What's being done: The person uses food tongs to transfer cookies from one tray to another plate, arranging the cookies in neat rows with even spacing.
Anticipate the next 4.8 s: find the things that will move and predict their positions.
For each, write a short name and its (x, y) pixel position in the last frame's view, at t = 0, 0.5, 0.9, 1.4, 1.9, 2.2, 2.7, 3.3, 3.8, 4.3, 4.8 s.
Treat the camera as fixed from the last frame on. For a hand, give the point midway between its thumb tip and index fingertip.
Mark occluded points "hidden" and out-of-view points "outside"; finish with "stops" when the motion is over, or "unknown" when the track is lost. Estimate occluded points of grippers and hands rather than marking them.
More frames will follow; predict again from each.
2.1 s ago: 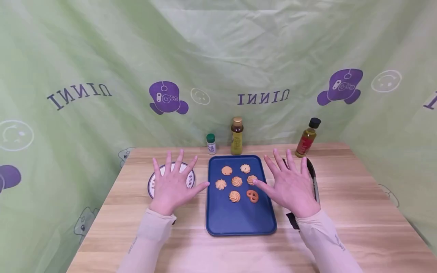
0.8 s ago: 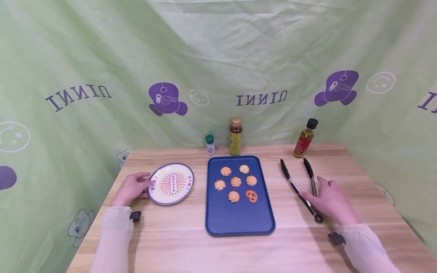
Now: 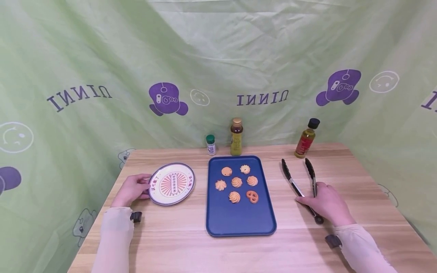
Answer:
black and steel food tongs: (304, 187) (309, 182) (302, 178) (287, 177) (269, 179) (257, 180) (252, 180) (247, 179) (246, 180) (245, 179) (231, 175)
round golden cookie: (227, 171) (227, 171) (227, 171) (227, 171) (227, 171) (227, 171) (227, 171) (227, 171) (227, 171) (226, 170) (212, 165)
right hand: (309, 196) (314, 187) (307, 184) (291, 181) (276, 183) (266, 184) (260, 183) (256, 183) (255, 184) (254, 182) (239, 177)

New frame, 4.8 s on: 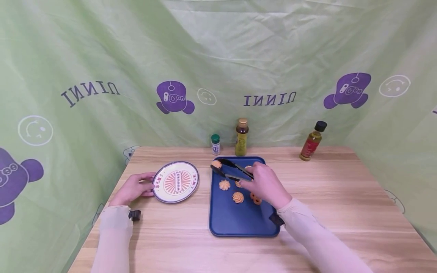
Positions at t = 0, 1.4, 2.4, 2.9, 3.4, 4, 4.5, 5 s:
black and steel food tongs: (238, 174) (190, 179) (205, 179) (235, 187) (271, 180) stops
round golden cookie: (216, 165) (170, 172) stops
right hand: (243, 177) (193, 184) (211, 184) (242, 189) (276, 185) stops

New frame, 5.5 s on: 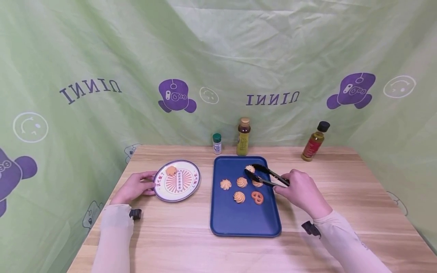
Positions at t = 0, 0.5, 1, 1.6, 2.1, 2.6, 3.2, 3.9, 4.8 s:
black and steel food tongs: (273, 180) (269, 178) (245, 172) (215, 171) (202, 175) (201, 176) (206, 178) (232, 190) (252, 196)
pale ring-shaped cookie: (250, 169) (246, 167) (223, 162) (194, 163) (183, 168) stops
right hand: (279, 188) (274, 184) (251, 176) (219, 175) (207, 181) (205, 182) (210, 183) (237, 194) (257, 201)

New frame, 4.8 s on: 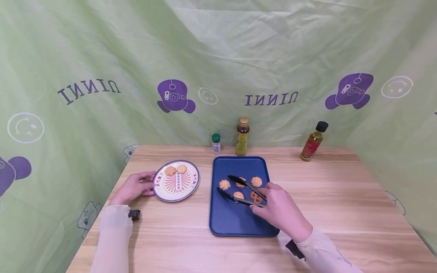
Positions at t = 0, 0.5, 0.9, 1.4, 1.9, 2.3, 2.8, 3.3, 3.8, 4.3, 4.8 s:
black and steel food tongs: (251, 196) (249, 196) (249, 196) (249, 194) (243, 189) (229, 184) (194, 184) (184, 182) (188, 186) (186, 187) (191, 188)
flower-shaped golden cookie: (224, 184) (224, 185) (224, 185) (224, 182) (218, 176) (204, 173) (171, 177) (162, 175) (166, 179) stops
right hand: (257, 201) (256, 202) (256, 201) (255, 199) (248, 193) (233, 189) (198, 188) (187, 186) (190, 191) (188, 191) (194, 192)

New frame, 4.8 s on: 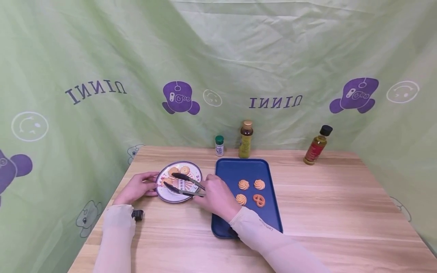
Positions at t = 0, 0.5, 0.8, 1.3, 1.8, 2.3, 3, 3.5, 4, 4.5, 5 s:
black and steel food tongs: (195, 189) (213, 190) (225, 190) (250, 191) (271, 196) (271, 196) (270, 195) (253, 191) (218, 186) (201, 186) (202, 187)
golden swirl cookie: (243, 185) (243, 185) (243, 185) (243, 185) (243, 185) (243, 185) (244, 183) (227, 179) (193, 177) (179, 177) (178, 178)
right hand: (197, 193) (218, 195) (231, 196) (257, 198) (277, 205) (279, 204) (277, 200) (261, 195) (224, 189) (206, 189) (205, 191)

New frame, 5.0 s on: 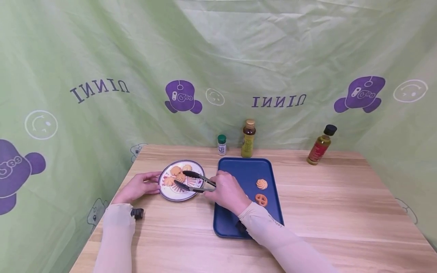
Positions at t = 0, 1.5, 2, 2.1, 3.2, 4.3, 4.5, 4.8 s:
black and steel food tongs: (204, 186) (239, 189) (262, 193) (268, 194) (287, 201) (246, 187) (232, 183) (218, 183)
golden swirl cookie: (262, 184) (262, 184) (262, 184) (262, 184) (262, 185) (222, 173) (209, 169) (196, 173)
right hand: (208, 190) (245, 196) (269, 203) (274, 204) (295, 209) (253, 191) (237, 186) (221, 187)

